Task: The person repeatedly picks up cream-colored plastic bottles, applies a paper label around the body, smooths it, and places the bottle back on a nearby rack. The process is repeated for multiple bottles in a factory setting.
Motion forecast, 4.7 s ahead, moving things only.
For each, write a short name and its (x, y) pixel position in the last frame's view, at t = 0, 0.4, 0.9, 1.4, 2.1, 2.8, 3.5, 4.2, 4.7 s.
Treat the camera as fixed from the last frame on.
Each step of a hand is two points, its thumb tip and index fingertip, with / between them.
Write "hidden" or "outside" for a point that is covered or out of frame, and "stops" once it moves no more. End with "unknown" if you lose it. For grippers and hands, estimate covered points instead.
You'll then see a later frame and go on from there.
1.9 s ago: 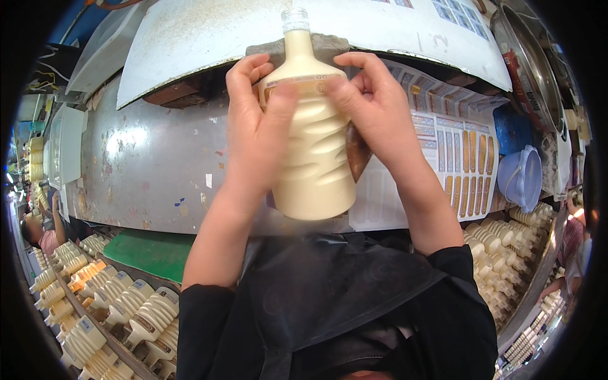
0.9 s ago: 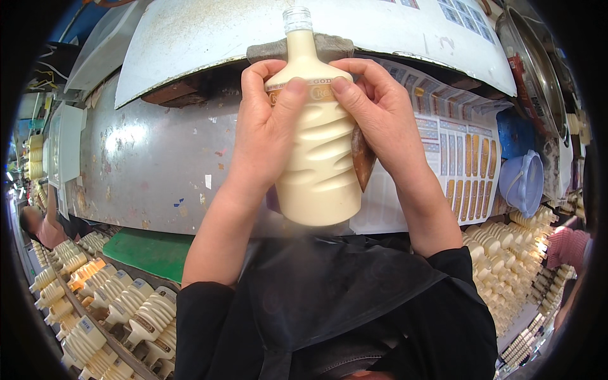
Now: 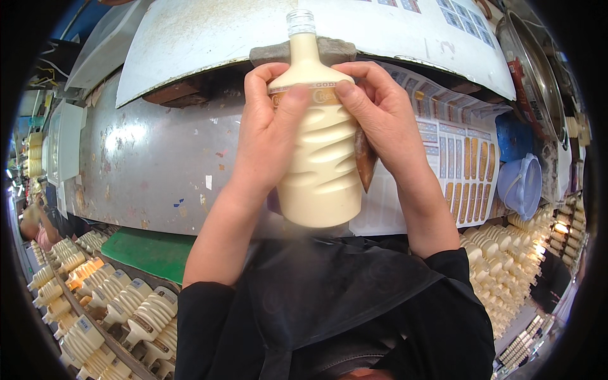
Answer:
left hand: (301, 83)/(286, 70) (293, 85)/(284, 69) (297, 77)/(286, 70) (289, 78)/(288, 70) (277, 77)/(292, 74) (298, 78)/(285, 67) (233, 81)/(289, 74) (281, 80)/(294, 74) (274, 79)/(295, 76)

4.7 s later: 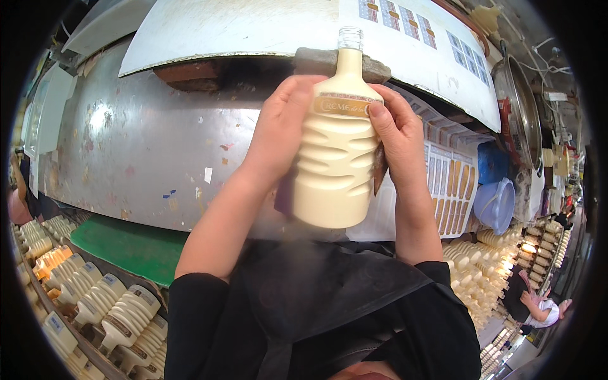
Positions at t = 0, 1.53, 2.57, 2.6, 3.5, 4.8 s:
cream ribbed bottle: (338, 144) (352, 146) (328, 143) (328, 143) (335, 141) (329, 139)
brown flat scraper: (380, 171) (392, 191) (366, 228) (366, 228) (377, 170) (334, 125)
left hand: (308, 81)/(322, 83) (362, 146)/(333, 109) (300, 121)/(311, 105) (299, 121)/(310, 105) (312, 77)/(325, 83) (302, 75)/(327, 78)
right hand: (368, 102)/(364, 90) (378, 139)/(368, 121) (343, 169)/(370, 120) (343, 169)/(369, 119) (370, 97)/(358, 90) (352, 149)/(344, 132)

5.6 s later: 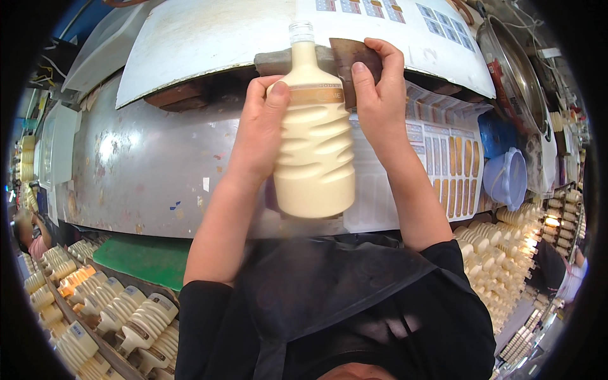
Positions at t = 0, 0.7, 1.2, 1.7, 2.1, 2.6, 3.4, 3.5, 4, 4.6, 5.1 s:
brown flat scraper: (352, 66) (312, 56) (308, 42) (344, 52) (365, 59) hidden hidden hidden (378, 53) (408, 61) (410, 116)
label with gold crest: (394, 9) (394, 9) (394, 9) (394, 9) (394, 9) (394, 9) (394, 9) (394, 9) (394, 9) (394, 9) (410, 35)
left hand: (274, 81)/(290, 83) (271, 82)/(290, 79) (279, 91)/(297, 81) (303, 95)/(295, 80) (275, 88)/(290, 78) (259, 96)/(285, 84) (321, 148)/(275, 97) (319, 147)/(274, 95) (301, 150)/(262, 96) (302, 156)/(266, 110) (307, 153)/(267, 108)
right hand: (357, 63)/(370, 41) (320, 59)/(326, 28) (308, 44)/(310, 14) (347, 54)/(357, 25) (366, 62)/(377, 38) (259, 80)/(254, 49) (262, 76)/(257, 55) (264, 73)/(260, 55) (386, 61)/(389, 38) (402, 23)/(397, 13) (408, 74)/(411, 59)

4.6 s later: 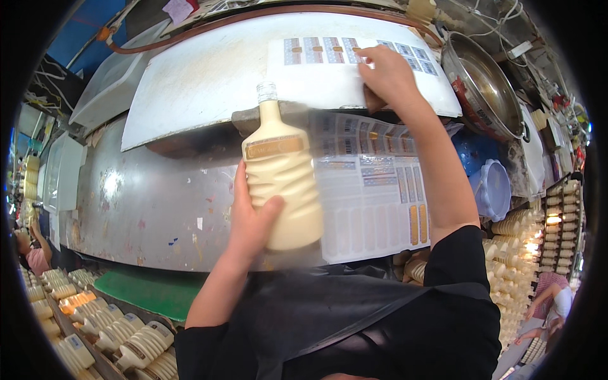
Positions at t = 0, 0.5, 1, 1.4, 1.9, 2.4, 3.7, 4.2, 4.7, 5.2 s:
brown flat scraper: (373, 99) (377, 150) (363, 204) (357, 230) (350, 256) (342, 257) (338, 258) (353, 244) (353, 250) (343, 268)
label with gold crest: (352, 50) (367, 76) (317, 166) (284, 228) (291, 223) (291, 223) (291, 224) (307, 218) (300, 221) (279, 223)
left hand: (277, 197)/(248, 158) (281, 194)/(248, 156) (288, 230)/(250, 186) (276, 221)/(254, 181) (253, 211)/(253, 181) (270, 213)/(259, 182) (270, 220)/(255, 189) (304, 231)/(263, 198) (298, 233)/(260, 200) (279, 231)/(250, 193)
right hand: (364, 64)/(360, 54) (371, 112)/(373, 97) (345, 169)/(333, 158) (326, 235)/(314, 231) (329, 218)/(329, 191) (307, 226)/(316, 190) (309, 219)/(313, 189) (339, 197)/(326, 198) (334, 206)/(321, 197) (331, 230)/(313, 197)

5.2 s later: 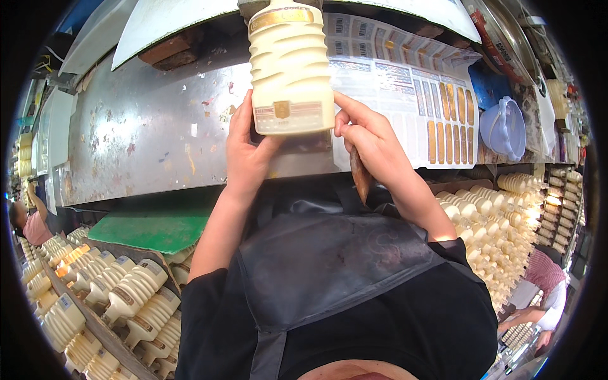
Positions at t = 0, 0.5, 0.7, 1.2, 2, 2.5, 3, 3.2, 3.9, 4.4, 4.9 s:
cream ribbed bottle: (290, 59) (292, 62) (292, 60) (291, 61) (291, 62) (293, 60) (301, 59) (304, 57) (292, 60) (288, 60) (292, 58)
brown flat scraper: (360, 174) (350, 164) (353, 159) (294, 122) (353, 115) (301, 144) (318, 122) (296, 140) (344, 134) (365, 114) (338, 152)
label with gold crest: (287, 114) (301, 115) (301, 114) (300, 113) (301, 114) (305, 112) (326, 108) (330, 108) (300, 113) (292, 115) (289, 113)
left hand: (286, 130)/(253, 90) (278, 111)/(255, 94) (279, 114)/(253, 91) (263, 113)/(254, 87) (263, 108)/(258, 89) (298, 129)/(261, 92) (312, 125)/(279, 91) (309, 122)/(280, 89) (300, 131)/(255, 90) (287, 119)/(238, 85) (292, 123)/(248, 79)
right hand: (347, 127)/(325, 91) (319, 111)/(320, 93) (336, 100)/(328, 91) (329, 121)/(317, 110) (355, 113)/(366, 91) (325, 145)/(319, 145) (335, 142)/(319, 132) (315, 163)/(293, 152) (346, 121)/(353, 110) (374, 100)/(369, 93) (322, 97)/(317, 98)

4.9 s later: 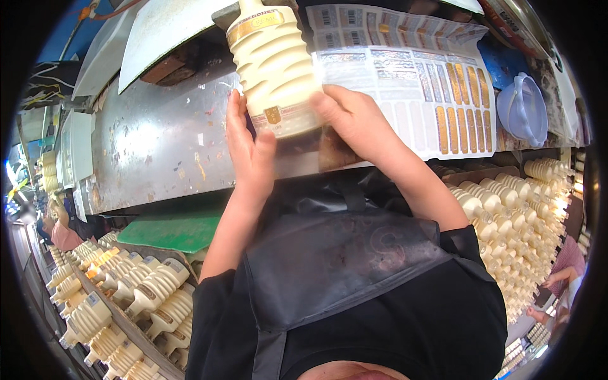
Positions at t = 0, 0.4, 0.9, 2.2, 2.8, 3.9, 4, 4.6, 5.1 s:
brown flat scraper: (334, 150) (331, 160) (349, 170) (370, 137) (355, 137) (330, 149) (330, 149) (330, 155) (330, 149)
label with gold crest: (279, 117) (287, 118) (272, 121) (311, 96) (298, 108) (288, 115) stops
left hand: (278, 128)/(237, 88) (276, 106)/(240, 86) (289, 136)/(245, 89) (314, 115)/(243, 89) (304, 125)/(250, 101) (298, 129)/(244, 103) stops
right hand: (307, 97)/(311, 96) (304, 104)/(307, 93) (322, 116)/(309, 84) (344, 103)/(317, 94) (343, 92)/(336, 92) (322, 108)/(317, 99) (322, 108)/(317, 99) (322, 111)/(319, 103) (323, 107)/(319, 98)

